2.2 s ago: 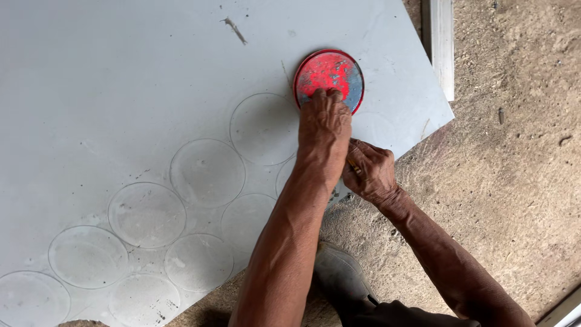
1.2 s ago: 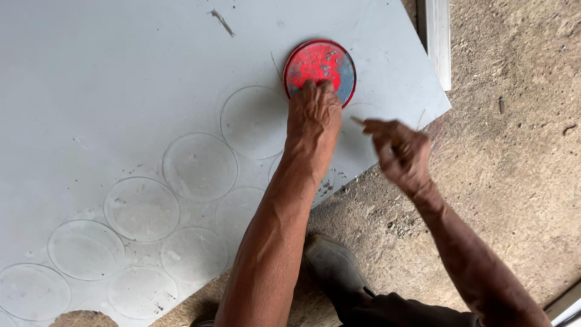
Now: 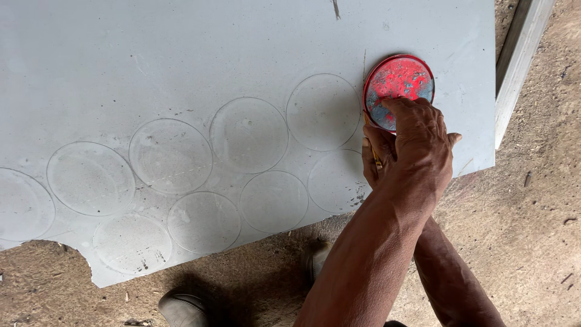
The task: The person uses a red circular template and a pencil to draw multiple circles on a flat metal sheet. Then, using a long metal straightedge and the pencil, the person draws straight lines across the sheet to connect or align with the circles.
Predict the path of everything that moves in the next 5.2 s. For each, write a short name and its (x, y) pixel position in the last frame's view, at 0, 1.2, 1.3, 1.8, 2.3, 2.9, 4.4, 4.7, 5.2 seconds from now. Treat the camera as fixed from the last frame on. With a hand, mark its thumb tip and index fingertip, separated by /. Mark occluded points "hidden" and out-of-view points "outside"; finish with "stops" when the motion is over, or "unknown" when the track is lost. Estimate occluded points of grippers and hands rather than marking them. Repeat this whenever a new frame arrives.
red circular lid with chipped paint: (399, 94) (403, 83) (403, 83) (403, 84) (403, 86) (398, 88) (393, 85) stops
yellow pencil: (372, 141) (400, 82) (387, 80) (383, 88) (380, 86) (372, 72) (459, 35) (470, 73) (423, 140)
left hand: (444, 142)/(423, 113) (418, 133)/(414, 98) (412, 130)/(414, 98) (411, 140)/(411, 104) (413, 136)/(409, 101) (411, 131)/(408, 95) (413, 137)/(393, 102) (393, 126)/(389, 107) (382, 114)/(378, 107)
right hand: (372, 135)/(384, 118) (391, 81)/(388, 75) (384, 91)/(377, 79) (386, 109)/(378, 97) (384, 98)/(376, 92) (375, 88)/(365, 81) (459, 37)/(449, 37) (473, 73)/(462, 70) (427, 140)/(423, 133)

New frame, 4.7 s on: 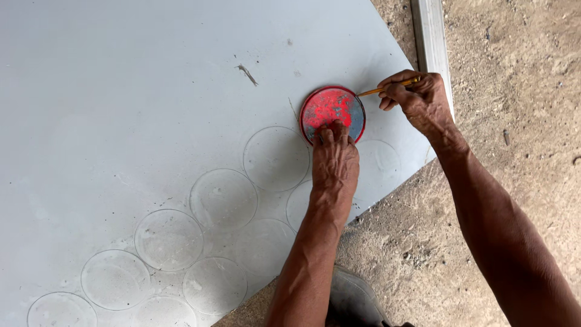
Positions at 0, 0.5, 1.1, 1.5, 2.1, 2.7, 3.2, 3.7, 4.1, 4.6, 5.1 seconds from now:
red circular lid with chipped paint: (332, 117) (333, 115) (335, 116) (334, 117) (332, 116) (334, 119) (401, 222) (386, 246) (374, 250) (375, 261) (374, 249)
yellow pencil: (389, 86) (377, 154) (343, 162) (319, 167) (356, 221) (398, 194) (494, 172) (469, 191) (447, 208) (423, 227) (411, 239)
left hand: (348, 151)/(340, 136) (337, 144)/(333, 138) (358, 150)/(352, 138) (361, 160)/(350, 145) (366, 152)/(340, 134) (350, 154)/(327, 97) (405, 261)/(405, 192) (397, 273)/(389, 226) (380, 252)/(366, 237) (362, 282)/(354, 263) (366, 263)/(355, 245)
right hand: (391, 86)/(382, 87) (381, 153)/(375, 148) (349, 169)/(357, 162) (315, 162)/(324, 169) (354, 224)/(351, 215) (394, 201)/(394, 190) (492, 171)/(488, 168) (410, 189)/(408, 182) unknown

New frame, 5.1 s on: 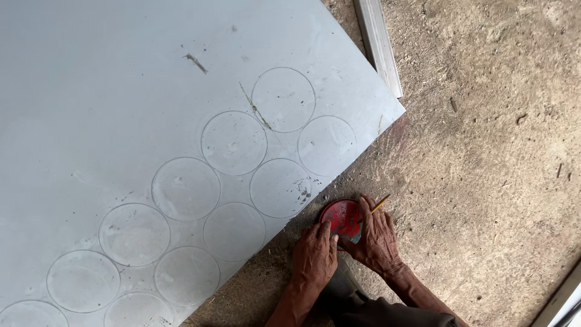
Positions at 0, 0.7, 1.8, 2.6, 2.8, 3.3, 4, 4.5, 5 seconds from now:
red circular lid with chipped paint: (342, 223) (341, 224) (351, 224) (350, 78) (349, 79) (347, 81) stops
yellow pencil: (375, 208) (365, 209) (365, 208) (403, 58) (405, 65) (389, 62) (400, 65) (395, 67) (396, 68)
left hand: (335, 237)/(325, 222) (335, 240)/(329, 228) (332, 230)/(324, 217) (340, 247)/(333, 227) (340, 247)/(333, 227) (342, 247)/(334, 226) (339, 250)/(332, 229) (336, 250)/(328, 231) (341, 247)/(333, 227)
right hand: (338, 241)/(364, 198) (335, 244)/(353, 199) (344, 249)/(352, 200) (353, 121)/(385, 49) (355, 123)/(387, 58) (346, 126)/(371, 59) (348, 127)/(378, 62) stops

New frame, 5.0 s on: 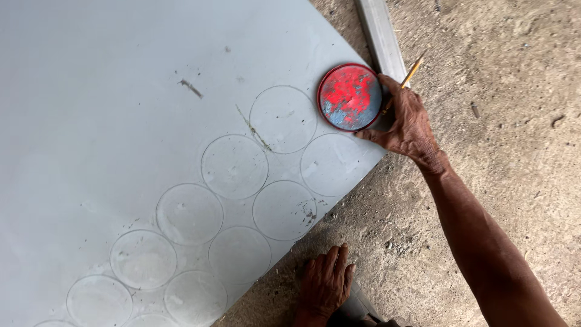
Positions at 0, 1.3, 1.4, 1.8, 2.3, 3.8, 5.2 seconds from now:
yellow pencil: (406, 80) (432, 123) (398, 165) (265, 255) (288, 287) (409, 128) (360, 51)
left hand: (352, 268)/(343, 246) (347, 272)/(349, 260) (345, 268)/(342, 263) (173, 220)/(165, 221) (144, 199)/(141, 200) (348, 145)/(346, 118) (377, 128)/(363, 114)
right hand: (354, 141)/(382, 76) (379, 149)/(401, 119) (370, 172)/(373, 155) (266, 274)/(249, 252) (290, 297)/(275, 283) (387, 153)/(397, 131) (359, 48)/(355, 53)

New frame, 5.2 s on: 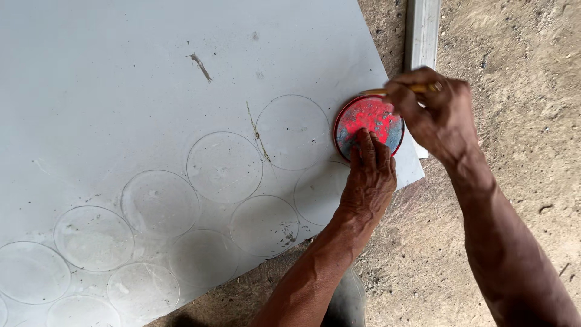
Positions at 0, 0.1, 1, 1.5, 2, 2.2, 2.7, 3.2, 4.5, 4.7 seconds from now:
red circular lid with chipped paint: (369, 129) (369, 130) (364, 132) (363, 132) (360, 132) (361, 130) (363, 130) (364, 129) (375, 122) (377, 121)
yellow pencil: (401, 89) (390, 81) (407, 80) (431, 137) (424, 120) (417, 160) (377, 200) (385, 191) (354, 172) (353, 178)
left hand: (386, 167)/(377, 147) (389, 165)/(378, 145) (378, 173)/(371, 151) (371, 171)/(369, 149) (363, 167)/(364, 149) (360, 163)/(361, 150) (352, 149)/(351, 160) (355, 151)/(353, 157) (391, 158)/(377, 134) (397, 142)/(377, 126)
right hand: (402, 86)/(394, 88) (388, 76)/(381, 83) (404, 76)/(396, 83) (436, 127)/(424, 134) (429, 115)/(416, 125) (423, 153)/(413, 154) (377, 192)/(371, 190) (386, 187)/(381, 184) (374, 187)/(364, 176) (359, 191)/(348, 175)

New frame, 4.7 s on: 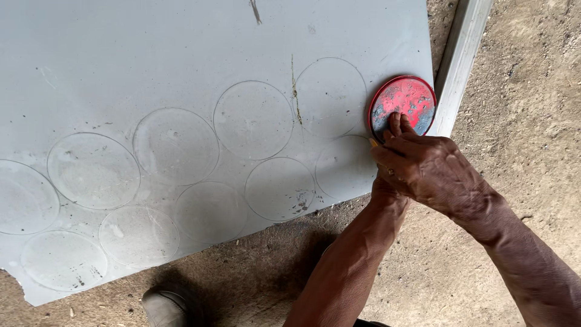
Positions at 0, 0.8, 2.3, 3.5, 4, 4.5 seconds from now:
yellow pencil: (381, 155) (369, 127) (456, 77) (372, 125) (388, 102) (405, 80)
left hand: (417, 133)/(402, 113) (421, 140)/(403, 110) (417, 181)/(399, 127) (400, 111)/(403, 97) (420, 140)/(408, 122) (413, 145)/(406, 114)
right hand: (384, 170)/(378, 151) (380, 143)/(375, 135) (456, 69)/(448, 77) (369, 135)/(372, 119) (367, 150)/(368, 148) (401, 80)/(396, 81)

